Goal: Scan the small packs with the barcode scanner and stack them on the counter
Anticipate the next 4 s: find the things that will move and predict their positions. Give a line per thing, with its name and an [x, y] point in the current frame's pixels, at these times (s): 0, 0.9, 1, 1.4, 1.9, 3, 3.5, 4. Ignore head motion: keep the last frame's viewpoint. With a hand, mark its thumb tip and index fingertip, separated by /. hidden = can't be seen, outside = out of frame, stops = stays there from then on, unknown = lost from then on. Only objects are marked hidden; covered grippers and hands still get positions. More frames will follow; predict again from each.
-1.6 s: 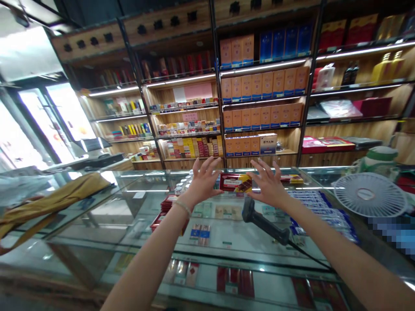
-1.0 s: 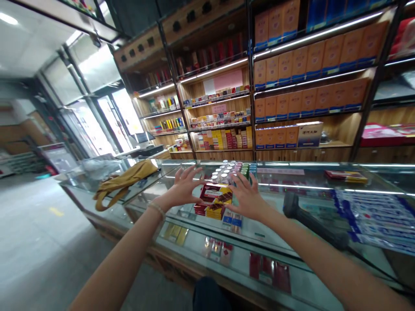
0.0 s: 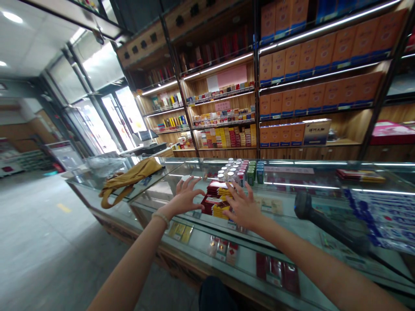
red and yellow pack: [361, 175] [361, 175] [361, 175] [361, 175] [361, 175] [356, 163] stops
left hand: [202, 208]/[204, 196] [240, 185]/[242, 171] [250, 181]/[251, 168] [293, 174]/[289, 162] [328, 162]/[320, 151] [352, 169]/[337, 158] [352, 169]/[332, 162] [355, 169]/[335, 165]
right hand: [222, 211]/[226, 199] [267, 194]/[265, 178] [278, 190]/[276, 175] [336, 179]/[334, 166] [369, 168]/[372, 156] [363, 170]/[372, 159] [364, 170]/[383, 163] [366, 169]/[377, 167]

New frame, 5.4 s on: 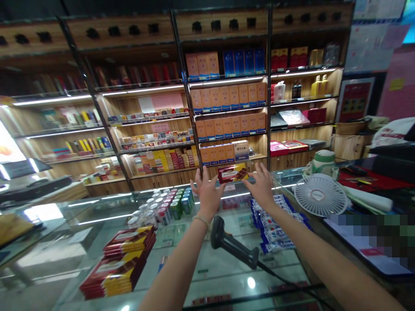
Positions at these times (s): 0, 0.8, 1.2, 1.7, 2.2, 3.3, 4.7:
red and yellow pack: [233, 174] [226, 191] [227, 191] [226, 193] [222, 197] [230, 213] [228, 201]
left hand: [224, 184]/[219, 177] [213, 200]/[211, 194] [215, 202]/[212, 194] [221, 204]/[212, 184] [222, 205]/[216, 190] [233, 214]/[229, 197] [222, 212]/[221, 192]
right hand: [244, 177]/[247, 176] [238, 194]/[236, 194] [238, 196]/[236, 193] [236, 196]/[236, 198] [229, 204]/[230, 203] [236, 209]/[231, 192] [239, 207]/[236, 192]

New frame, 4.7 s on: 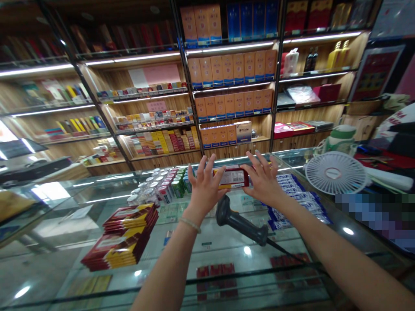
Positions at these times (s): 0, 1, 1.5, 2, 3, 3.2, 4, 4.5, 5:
red and yellow pack: [232, 178] [220, 175] [220, 175] [218, 175] [216, 174] [216, 174] [215, 174] [216, 175] [220, 176]
black barcode scanner: [239, 222] [239, 222] [231, 217] [237, 201] [242, 196] [239, 199] [230, 212] [237, 222] [237, 222]
left hand: [226, 189]/[225, 169] [218, 184]/[212, 168] [218, 186]/[213, 169] [215, 186]/[210, 169] [214, 185]/[208, 169] [214, 185]/[208, 169] [214, 185]/[208, 169] [214, 186]/[208, 170] [218, 186]/[211, 169]
right hand: [245, 184]/[241, 168] [225, 214]/[231, 185] [227, 229]/[235, 210] [239, 214]/[238, 202] [238, 211]/[240, 199] [239, 211]/[240, 199] [228, 222]/[234, 210] [228, 208]/[232, 194] [234, 182]/[233, 162]

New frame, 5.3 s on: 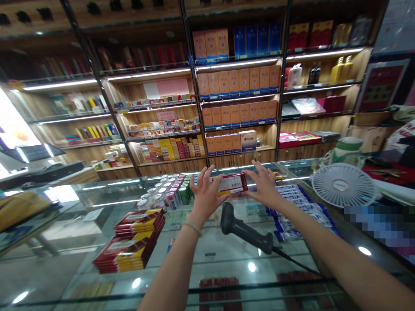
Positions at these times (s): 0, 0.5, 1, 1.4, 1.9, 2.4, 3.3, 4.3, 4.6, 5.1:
red and yellow pack: [232, 184] [235, 183] [240, 186] [237, 188] [239, 183] [242, 180] [240, 181] [197, 202] [171, 211] [120, 238]
left hand: [228, 195]/[222, 176] [228, 194]/[223, 172] [241, 192]/[235, 187] [239, 191]/[235, 194] [225, 181]/[225, 184] [232, 188]/[220, 168] [225, 192]/[223, 174] [186, 212]/[184, 189] [162, 221]/[161, 195] [115, 250]/[121, 221]
right hand: [243, 189]/[243, 172] [244, 192]/[246, 174] [241, 195]/[241, 178] [239, 197]/[237, 181] [246, 190]/[248, 173] [250, 188]/[251, 173] [246, 189]/[248, 173] [213, 207]/[215, 185] [193, 215]/[195, 191] [150, 242]/[157, 213]

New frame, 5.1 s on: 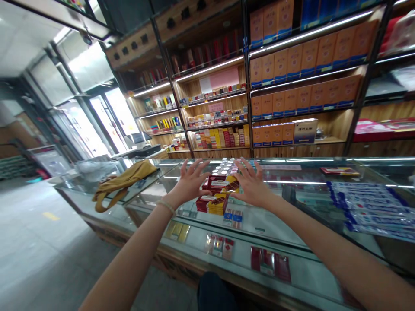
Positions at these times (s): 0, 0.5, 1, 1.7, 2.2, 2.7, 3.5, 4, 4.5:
red and yellow pack: [224, 182] [213, 194] [212, 197] [211, 197] [217, 190] stops
left hand: [210, 193]/[212, 177] [200, 203]/[203, 186] [200, 205]/[204, 192] [199, 203]/[200, 195] [206, 199]/[209, 183] [225, 190]/[227, 175] [276, 174]/[273, 162] [301, 164]/[296, 154] [327, 154]/[318, 146]
right hand: [230, 193]/[233, 177] [219, 203]/[223, 189] [218, 206]/[222, 193] [216, 205]/[221, 196] [227, 203]/[226, 184] [249, 194]/[248, 178] [305, 179]/[305, 166] [336, 167]/[337, 156] [356, 153]/[358, 143]

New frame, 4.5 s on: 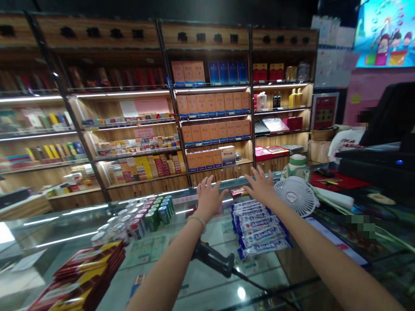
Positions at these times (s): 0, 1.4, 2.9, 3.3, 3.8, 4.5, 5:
red and yellow pack: [239, 192] [241, 191] [217, 184] [205, 191] [203, 198] [202, 201] [197, 208]
left hand: [226, 190]/[221, 183] [239, 197]/[232, 193] [212, 193]/[205, 192] [194, 201]/[189, 200] [191, 208]/[187, 206] [199, 214]/[188, 192] [197, 213]/[191, 196]
right hand: [245, 186]/[245, 176] [246, 194]/[253, 188] [228, 187]/[232, 189] [218, 197]/[221, 199] [216, 204]/[217, 204] [213, 204]/[215, 206] [202, 218]/[203, 214]

